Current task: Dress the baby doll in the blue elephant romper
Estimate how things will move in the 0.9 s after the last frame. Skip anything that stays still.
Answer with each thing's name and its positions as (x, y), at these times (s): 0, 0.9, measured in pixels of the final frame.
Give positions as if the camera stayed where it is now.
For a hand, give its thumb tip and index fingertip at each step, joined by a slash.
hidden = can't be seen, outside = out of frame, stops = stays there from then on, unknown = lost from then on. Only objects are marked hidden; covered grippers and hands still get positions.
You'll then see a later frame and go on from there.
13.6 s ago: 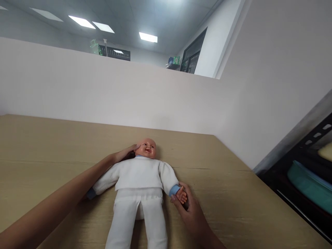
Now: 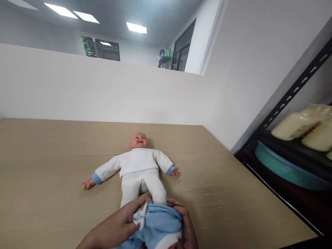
blue elephant romper: (155, 227) (152, 215)
left hand: (143, 227)/(153, 212) (145, 208)/(151, 192)
right hand: (175, 229)/(169, 209) (169, 210)/(167, 198)

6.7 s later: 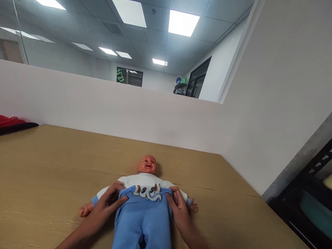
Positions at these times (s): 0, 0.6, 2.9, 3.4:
blue elephant romper: (144, 218) (146, 213) (137, 210) (135, 210)

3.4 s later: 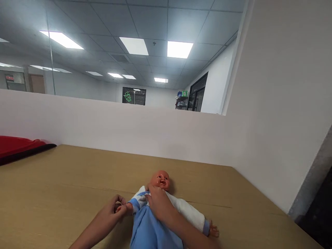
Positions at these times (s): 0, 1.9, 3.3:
blue elephant romper: (152, 231) hidden (165, 221)
left hand: (131, 204)/(125, 209) (119, 209)/(116, 215) (170, 203)/(172, 199)

